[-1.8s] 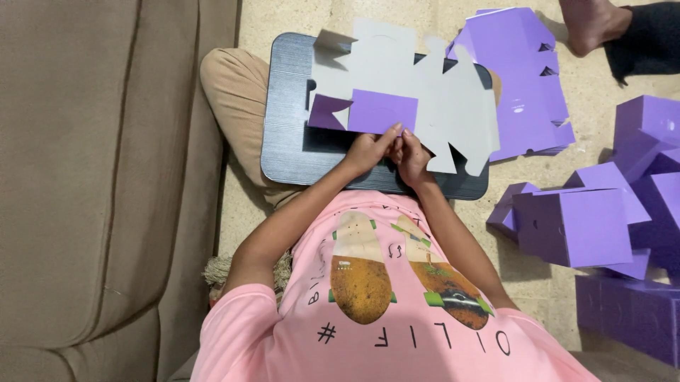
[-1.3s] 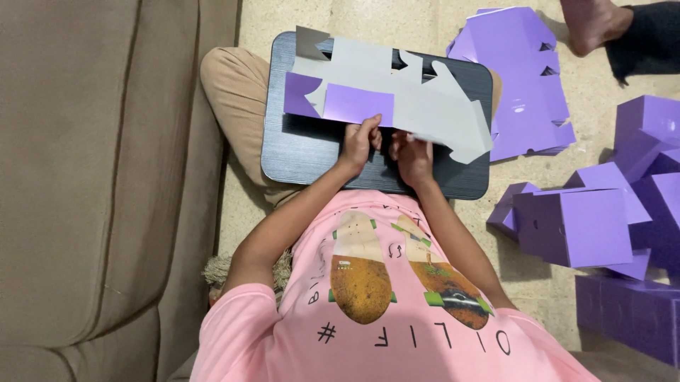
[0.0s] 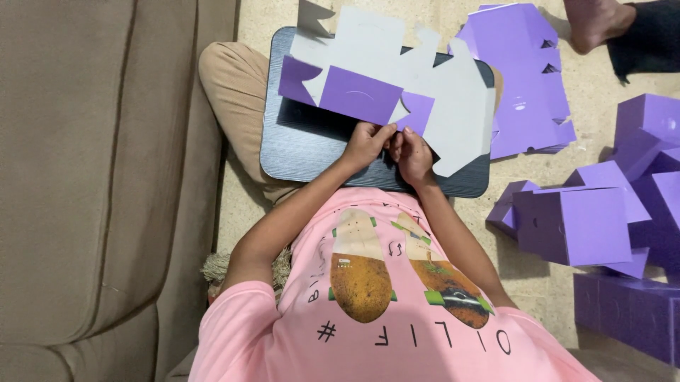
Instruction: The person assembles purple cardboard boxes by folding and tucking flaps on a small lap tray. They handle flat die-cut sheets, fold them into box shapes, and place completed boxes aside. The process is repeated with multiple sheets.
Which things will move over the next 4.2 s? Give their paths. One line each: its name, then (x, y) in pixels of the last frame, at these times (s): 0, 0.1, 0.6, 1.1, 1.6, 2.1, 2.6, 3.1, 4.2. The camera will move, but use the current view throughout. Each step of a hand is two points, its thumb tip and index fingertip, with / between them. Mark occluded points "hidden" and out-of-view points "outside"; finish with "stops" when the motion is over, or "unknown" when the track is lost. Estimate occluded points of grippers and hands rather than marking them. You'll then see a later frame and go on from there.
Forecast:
purple and grey die-cut cardboard box sheet: (391, 83) (391, 83) (384, 84) (368, 78) (369, 80) (374, 79) (370, 75) (366, 86) (359, 72)
left hand: (397, 125)/(392, 142) (403, 126)/(398, 144) (397, 121)/(392, 146) (385, 114)/(384, 140) (389, 117)/(386, 143) (404, 126)/(399, 147) (400, 127)/(398, 141) (414, 128)/(411, 127) (403, 121)/(396, 146)

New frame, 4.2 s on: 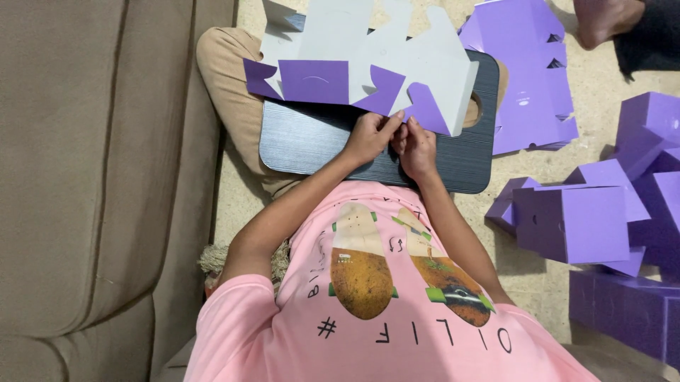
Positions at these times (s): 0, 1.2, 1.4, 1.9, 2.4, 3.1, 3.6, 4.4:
purple and grey die-cut cardboard box sheet: (363, 62) (363, 51) (357, 49) (356, 41) (376, 45) (410, 59) (431, 63) (436, 66)
left hand: (408, 114)/(400, 139) (412, 117)/(399, 138) (404, 111)/(399, 132) (386, 101)/(386, 114) (377, 91)/(383, 96) (396, 108)/(384, 79) (407, 119)/(401, 137) (400, 110)/(397, 131)
right hand: (412, 116)/(398, 135) (417, 115)/(408, 136) (411, 117)/(404, 136) (404, 117)/(398, 140) (419, 131)/(389, 135) (401, 123)/(394, 147) (417, 113)/(405, 138) (412, 117)/(398, 135)

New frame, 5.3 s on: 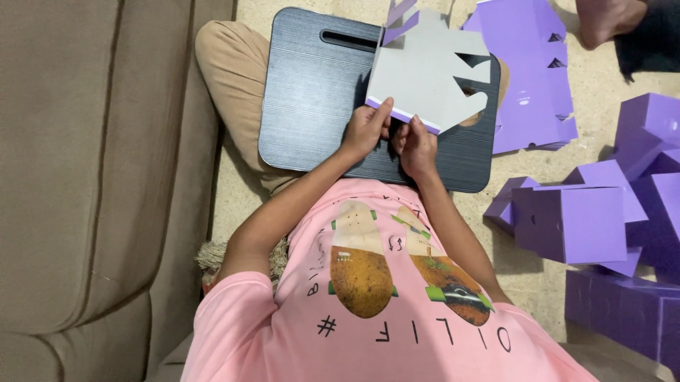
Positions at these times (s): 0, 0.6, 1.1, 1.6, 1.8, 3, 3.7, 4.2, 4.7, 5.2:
purple and grey die-cut cardboard box sheet: (427, 59) (423, 60) (422, 61) (426, 61) (427, 61) (445, 96) (460, 100) (461, 100) (457, 107) (449, 108)
left hand: (393, 102)/(392, 129) (393, 105)/(391, 129) (395, 106)/(393, 127) (404, 108)/(398, 127) (389, 101)/(387, 117) (392, 112)/(391, 109) (407, 119)/(401, 134) (406, 113)/(398, 130) (386, 100)/(387, 124) (391, 107)/(393, 132)
right hand: (419, 115)/(403, 133) (412, 116)/(403, 134) (412, 117)/(400, 135) (412, 116)/(400, 137) (432, 119)/(395, 132) (392, 130)/(389, 147) (412, 117)/(399, 136) (417, 113)/(397, 131) (421, 112)/(399, 129) (414, 116)/(396, 136)

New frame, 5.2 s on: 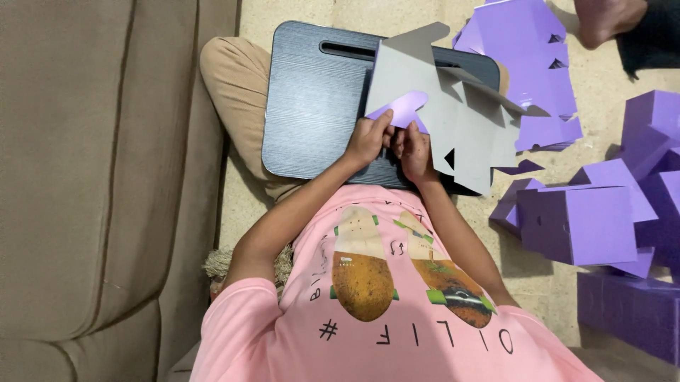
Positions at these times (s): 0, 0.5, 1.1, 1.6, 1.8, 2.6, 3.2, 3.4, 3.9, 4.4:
purple and grey die-cut cardboard box sheet: (448, 111) (439, 107) (430, 98) (419, 98) (421, 98) (413, 97) (400, 93) (407, 93) (396, 89) (398, 90)
left hand: (390, 112)/(394, 136) (406, 117)/(403, 139) (391, 111)/(390, 131) (396, 119)/(390, 136) (407, 125)/(402, 145) (403, 120)/(396, 142) (383, 110)/(380, 133) (386, 113)/(383, 135) (391, 117)/(390, 135) (401, 122)/(395, 141)

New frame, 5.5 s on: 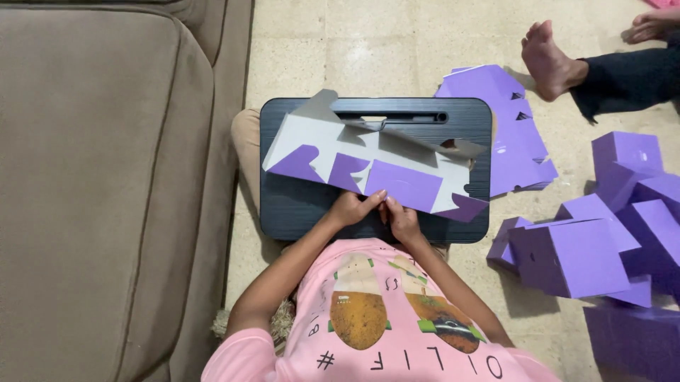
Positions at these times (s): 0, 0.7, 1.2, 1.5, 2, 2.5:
purple and grey die-cut cardboard box sheet: (374, 157) (367, 149) (362, 152) (360, 153) (347, 151) (342, 153)
left hand: (385, 196)/(381, 197) (375, 173)/(376, 192) (381, 180)/(381, 199) (381, 181)/(380, 196) (375, 179)/(375, 190) (381, 180)/(386, 197)
right hand: (389, 196)/(381, 209) (394, 183)/(388, 199) (391, 185)/(386, 203) (396, 182)/(391, 198) (404, 185)/(391, 193) (406, 182)/(394, 199)

